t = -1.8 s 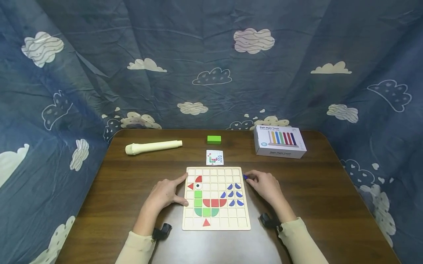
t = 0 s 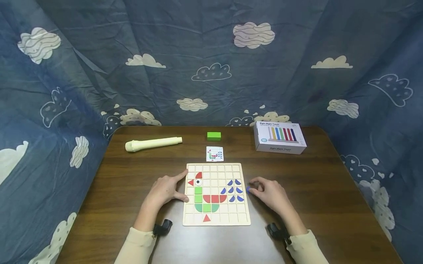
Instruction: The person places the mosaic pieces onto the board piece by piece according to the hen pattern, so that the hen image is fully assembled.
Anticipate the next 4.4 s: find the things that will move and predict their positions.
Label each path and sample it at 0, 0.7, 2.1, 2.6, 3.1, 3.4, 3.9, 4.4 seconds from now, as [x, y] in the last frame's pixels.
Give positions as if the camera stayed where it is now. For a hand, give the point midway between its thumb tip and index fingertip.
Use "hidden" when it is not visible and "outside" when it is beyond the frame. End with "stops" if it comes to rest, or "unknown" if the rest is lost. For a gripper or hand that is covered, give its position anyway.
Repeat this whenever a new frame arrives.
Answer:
blue semicircle mosaic piece: [249, 189] [248, 188] [241, 207] stops
right hand: [256, 186] [254, 187] [248, 208] stops

